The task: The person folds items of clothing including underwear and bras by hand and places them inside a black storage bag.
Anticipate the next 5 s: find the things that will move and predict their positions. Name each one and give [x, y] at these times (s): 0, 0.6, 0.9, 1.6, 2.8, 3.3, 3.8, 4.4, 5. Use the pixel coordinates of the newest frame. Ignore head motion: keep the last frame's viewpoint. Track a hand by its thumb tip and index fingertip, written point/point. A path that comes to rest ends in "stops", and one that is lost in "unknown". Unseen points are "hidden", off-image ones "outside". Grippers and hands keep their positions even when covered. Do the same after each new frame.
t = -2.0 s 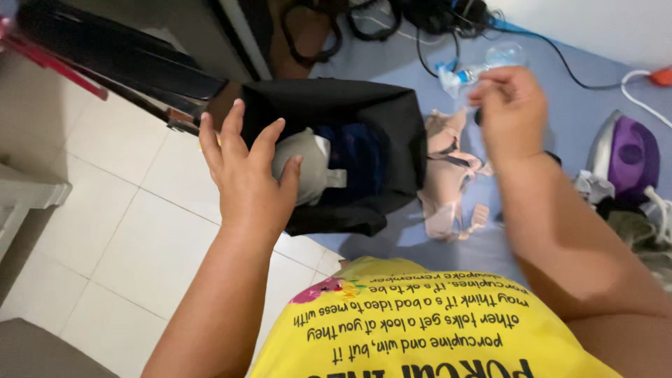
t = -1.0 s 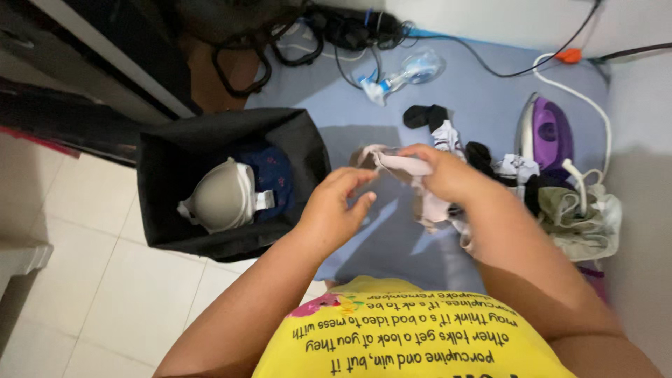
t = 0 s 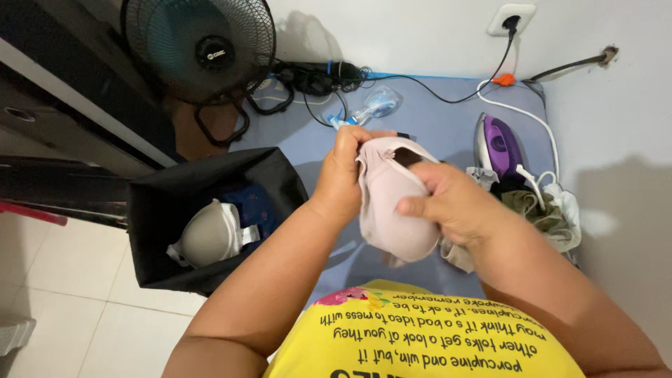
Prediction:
pale pink bra: [397, 200] [389, 201] [390, 199] [397, 206] [385, 179] [353, 171] [349, 214] [228, 213] [272, 223]
left hand: [385, 158]/[372, 141] [379, 193]/[392, 159] [385, 192]/[399, 178] [393, 207]/[406, 188] [361, 168]/[391, 160] [313, 162]/[334, 144] [337, 196]/[333, 180] [191, 240]/[174, 210] [209, 230]/[202, 215]
right hand: [406, 203]/[390, 194] [398, 168]/[402, 169] [400, 163]/[405, 165] [405, 163]/[420, 174] [425, 154]/[402, 153] [413, 190]/[394, 178] [371, 195]/[349, 192] [245, 220]/[233, 199] [300, 206]/[295, 190]

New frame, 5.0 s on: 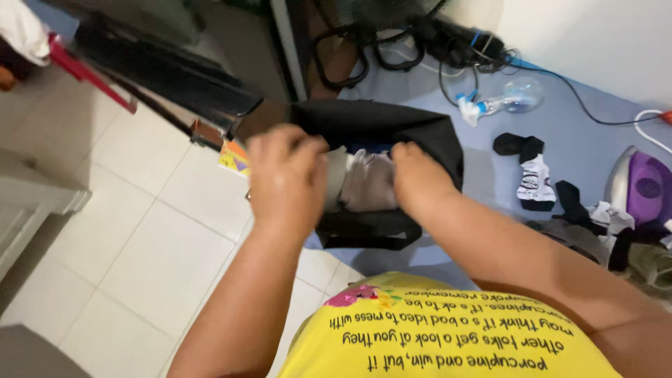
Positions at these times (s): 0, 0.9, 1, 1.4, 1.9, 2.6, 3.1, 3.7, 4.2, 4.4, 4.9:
pale pink bra: [369, 183] [383, 182] stops
dark gray underwear: [572, 239] [546, 234] [542, 236] [549, 235] [589, 240] [558, 214] [464, 221] [468, 214] [447, 195] [443, 200] [506, 236]
left hand: [324, 169]/[326, 152] [440, 171]/[424, 172] [464, 172]/[451, 170] [505, 229]/[499, 220] [528, 197]/[526, 189] [473, 171]/[474, 170] [421, 229]/[390, 218] [412, 200]/[412, 205] [434, 214]/[434, 213] [443, 221]/[443, 218] [504, 247]/[501, 226]
right hand: [399, 175]/[399, 157] [557, 250]/[570, 243] [560, 258]/[577, 249] [579, 242]/[581, 226] [653, 239]/[638, 232] [608, 196]/[630, 158] [489, 268]/[492, 238] [516, 244]/[511, 239] [474, 207]/[480, 186] [464, 215]/[472, 205] [494, 232]/[484, 218]

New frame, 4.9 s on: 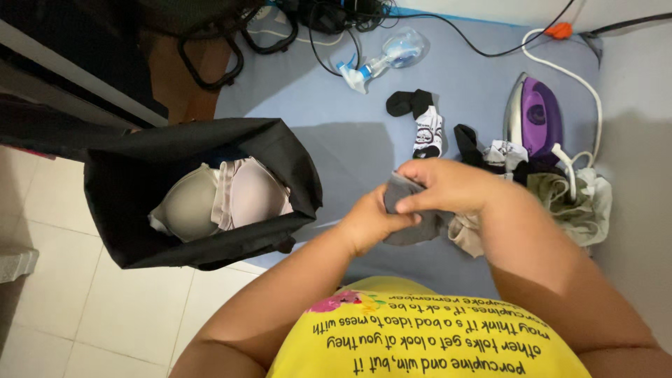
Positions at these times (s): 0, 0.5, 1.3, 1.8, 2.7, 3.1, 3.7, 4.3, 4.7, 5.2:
dark gray underwear: [410, 212] [367, 222] [244, 182] [206, 168] [209, 175] stops
beige underwear: [466, 234] [466, 234] [466, 234] [466, 234] [449, 202] [449, 213] [459, 203] [424, 211] [401, 206] [425, 211]
left hand: [416, 220]/[414, 196] [343, 214]/[356, 195] [226, 188]/[197, 168] [268, 188]/[245, 161] [427, 212]/[423, 177] [420, 197]/[415, 182] [368, 171]/[372, 159] [354, 221]/[359, 210] [380, 225]/[376, 208] [397, 213]/[394, 201]
right hand: [400, 210]/[391, 196] [395, 208]/[384, 188] [430, 174]/[430, 175] [482, 173]/[482, 176] [473, 190]/[467, 188] [466, 225]/[463, 203] [543, 202]/[533, 198] [494, 231]/[490, 224] [424, 193]/[419, 174] [423, 204]/[421, 203]

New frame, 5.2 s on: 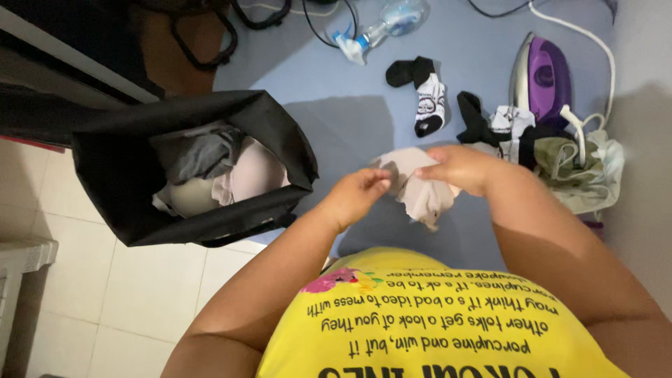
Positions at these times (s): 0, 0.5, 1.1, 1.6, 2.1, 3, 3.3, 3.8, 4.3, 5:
beige underwear: [418, 184] [421, 210] [288, 205] [207, 191] [229, 187] [186, 191] stops
olive green underwear: [567, 163] [567, 163] [567, 163] [567, 163] [567, 163] [548, 159] [549, 178] [463, 187] [450, 158] [466, 205]
left hand: [390, 188]/[388, 176] [421, 208]/[422, 202] [259, 176]/[273, 156] [156, 199]/[160, 169] [200, 191]/[195, 189] [398, 172]/[397, 164] [407, 171]/[407, 163] [427, 154]/[438, 138] [400, 121]/[406, 99] [391, 209]/[374, 180]
right hand: [417, 177]/[415, 177] [407, 175]/[410, 162] [333, 220]/[307, 161] [248, 183]/[229, 171] [278, 174]/[260, 160] [536, 185]/[534, 176] [538, 153]/[534, 145] [506, 151]/[486, 149] [517, 132]/[514, 114] [513, 192]/[494, 187]

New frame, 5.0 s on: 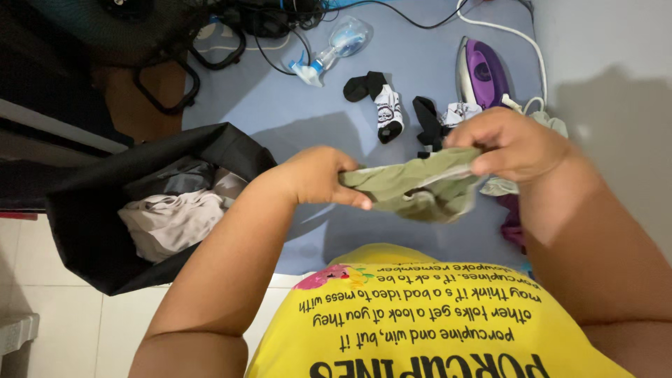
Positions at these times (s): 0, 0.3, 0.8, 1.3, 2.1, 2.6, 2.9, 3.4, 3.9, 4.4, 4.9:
olive green underwear: [418, 185] [403, 176] [399, 177] [385, 155] [355, 177] [374, 187] [361, 193] [157, 188] [199, 192] [212, 194] [210, 204]
left hand: [367, 207]/[348, 185] [352, 185]/[324, 177] [327, 162]/[317, 149] [334, 127]/[338, 118] [334, 211]/[335, 208] [369, 178]/[361, 164] [349, 184]/[356, 167] [160, 179]/[160, 157] [191, 165]/[174, 160] [194, 181]/[176, 171] [205, 175]/[200, 158]
right hand: [466, 172]/[452, 172] [452, 159]/[459, 160] [462, 161]/[460, 167] [434, 146]/[440, 143] [373, 169]/[372, 160] [360, 174]/[355, 173] [365, 194]/[343, 161] [342, 161]/[341, 158] [300, 172]/[302, 169] [261, 176]/[262, 171] [265, 173]/[267, 174]

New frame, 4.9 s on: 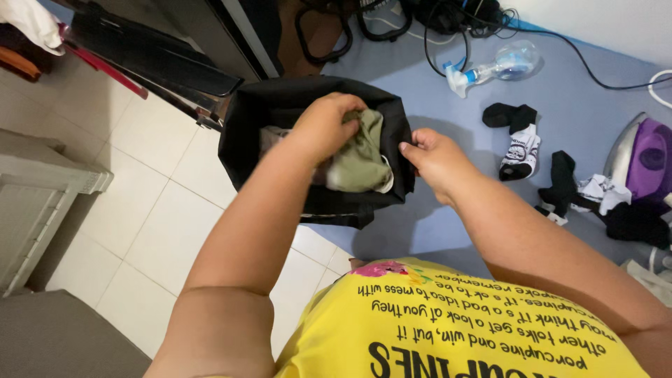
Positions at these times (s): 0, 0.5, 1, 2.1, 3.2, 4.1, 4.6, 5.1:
olive green underwear: [360, 155] [357, 134] [342, 122] [361, 134] stops
pale mint-white underwear: [651, 278] [651, 278] [651, 278] [616, 223] [552, 204] [490, 226] [483, 215] [481, 222]
left hand: [361, 126]/[364, 109] [376, 177]/[377, 144] [356, 153]/[366, 133] [576, 218]/[596, 171] [458, 179]/[468, 168] [425, 208]/[428, 205] [442, 215]/[442, 202] [484, 228]/[478, 202]
right hand: [401, 147]/[400, 149] [408, 137]/[404, 140] [436, 142]/[438, 135] outside [638, 203]/[635, 182] [560, 261]/[553, 256] [506, 213]/[506, 188] [481, 210]/[474, 212]

